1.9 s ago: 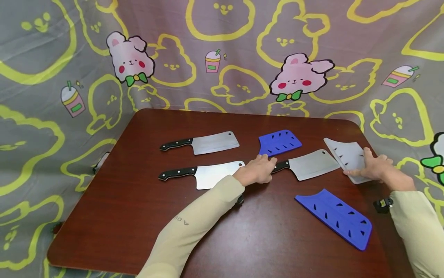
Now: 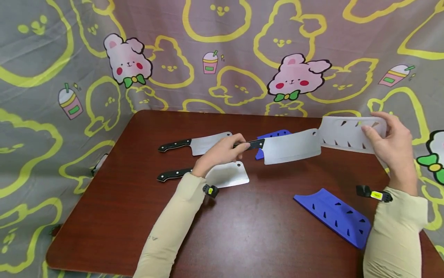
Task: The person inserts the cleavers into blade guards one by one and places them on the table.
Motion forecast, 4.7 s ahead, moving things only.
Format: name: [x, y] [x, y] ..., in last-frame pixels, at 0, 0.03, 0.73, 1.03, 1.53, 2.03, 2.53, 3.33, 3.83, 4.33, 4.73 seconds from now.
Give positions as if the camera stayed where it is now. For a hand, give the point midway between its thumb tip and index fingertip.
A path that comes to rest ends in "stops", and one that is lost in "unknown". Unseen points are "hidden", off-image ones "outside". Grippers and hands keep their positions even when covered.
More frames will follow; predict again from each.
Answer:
steel cleaver with black handle: [279, 149] [277, 148] [253, 128] [249, 125] [244, 121] [244, 119] [247, 121] [246, 146] [246, 146] [253, 146] [260, 145]
translucent white blade guard: [352, 134] [352, 134] [340, 128] [337, 127] [329, 125] [326, 125] [329, 123] [328, 131] [311, 134] [298, 137] [283, 139]
left hand: [248, 148] [246, 147] [216, 133] [211, 132] [207, 128] [207, 126] [212, 125] [210, 142] [211, 142] [220, 139] [230, 139]
right hand: [369, 120] [370, 119] [369, 112] [367, 109] [360, 106] [357, 106] [361, 105] [362, 106] [339, 109] [324, 113] [306, 117]

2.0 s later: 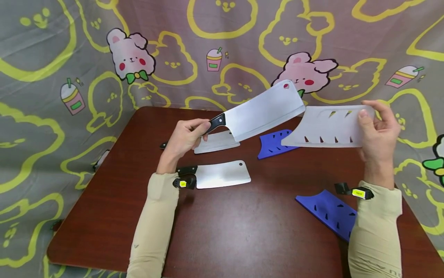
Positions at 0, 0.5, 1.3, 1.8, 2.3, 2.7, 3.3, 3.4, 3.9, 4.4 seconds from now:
steel cleaver with black handle: [248, 118] [252, 121] [251, 146] [251, 147] [258, 146] [265, 146] [263, 149] [261, 151] [250, 158] [227, 151]
translucent white blade guard: [332, 126] [335, 124] [334, 133] [316, 135] [303, 138] [287, 140] [281, 143] [279, 145] [267, 154] [241, 147]
left hand: [211, 125] [216, 124] [213, 141] [214, 141] [224, 138] [233, 138] [233, 144] [231, 149] [220, 156] [199, 152]
right hand: [365, 107] [369, 106] [369, 107] [346, 110] [330, 114] [312, 118] [304, 122] [301, 124] [285, 141] [290, 151]

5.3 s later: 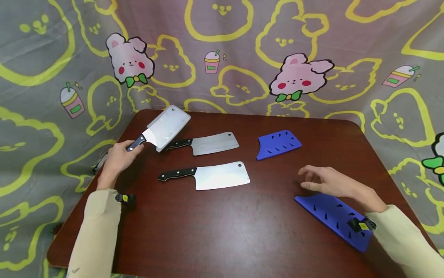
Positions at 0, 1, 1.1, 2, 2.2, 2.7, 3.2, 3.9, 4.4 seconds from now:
steel cleaver with black handle: [160, 133] [149, 144] stops
translucent white blade guard: [169, 127] [155, 136] stops
blue slotted blade guard: [336, 218] [336, 216] [336, 214] [322, 196] [319, 191] [314, 180] [307, 167] [292, 157] [279, 153]
left hand: [138, 146] [129, 158] [130, 158] [133, 150] [142, 146] [166, 144] [191, 156] [196, 169] [191, 171]
right hand: [301, 181] [338, 209] [338, 210] [332, 191] [331, 187] [327, 179] [317, 165] [304, 151] [295, 145]

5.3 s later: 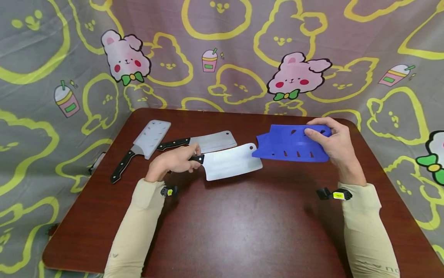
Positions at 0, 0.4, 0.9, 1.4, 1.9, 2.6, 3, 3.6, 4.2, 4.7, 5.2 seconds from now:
steel cleaver with black handle: [219, 164] [221, 145] [219, 133] [221, 133] [224, 135] [225, 141] [223, 156] [224, 164] [230, 163] [229, 164] [234, 164]
blue slotted blade guard: [296, 143] [302, 140] [308, 139] [306, 140] [304, 140] [307, 144] [306, 148] [297, 156] [292, 156] [291, 157] [266, 164]
left hand: [199, 160] [202, 147] [201, 135] [202, 136] [205, 137] [206, 141] [203, 155] [207, 161] [215, 160] [215, 160] [228, 163]
right hand: [309, 127] [318, 123] [325, 120] [325, 120] [324, 122] [327, 123] [327, 125] [314, 130] [309, 130] [304, 134] [277, 145]

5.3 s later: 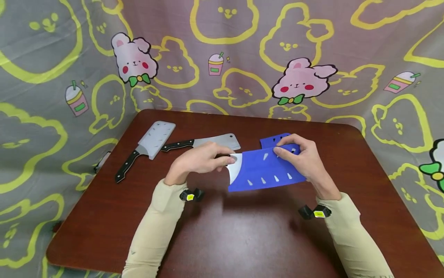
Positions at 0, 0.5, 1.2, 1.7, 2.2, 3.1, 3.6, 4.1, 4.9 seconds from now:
steel cleaver with black handle: [237, 167] [236, 168] [218, 177] [196, 178] [177, 177] [178, 173] stops
steel cleaver with black handle: [205, 141] [205, 141] [205, 141] [205, 141] [205, 141] [205, 141] [210, 147] [210, 148] [218, 146]
blue slotted blade guard: [268, 167] [268, 168] [244, 181] [219, 182] [201, 177] stops
blue slotted blade guard: [273, 141] [273, 141] [273, 141] [273, 141] [273, 141] [273, 141] [285, 150] [283, 155] [288, 160]
left hand: [232, 164] [232, 164] [214, 173] [192, 174] [175, 168] [183, 141] [183, 146] [182, 149] [187, 149]
right hand: [278, 148] [277, 148] [259, 169] [256, 167] [276, 150] [281, 143] [282, 151] [283, 153] [287, 156]

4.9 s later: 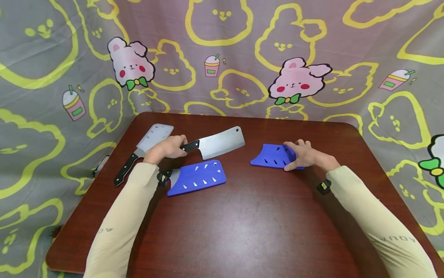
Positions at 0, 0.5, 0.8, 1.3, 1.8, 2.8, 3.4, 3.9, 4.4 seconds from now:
steel cleaver with black handle: [210, 146] [216, 146] [220, 141] [223, 137] [225, 135] [227, 132] [230, 130] [233, 133] [235, 158]
blue slotted blade guard: [276, 157] [277, 154] [282, 150] [295, 141] [306, 133] [306, 132] [307, 131] [312, 131] [315, 140]
left hand: [185, 150] [190, 152] [197, 149] [198, 142] [197, 139] [198, 139] [198, 140] [201, 144] [200, 160]
right hand: [284, 156] [287, 153] [291, 148] [312, 127] [332, 115] [333, 114] [337, 113] [344, 112] [345, 114]

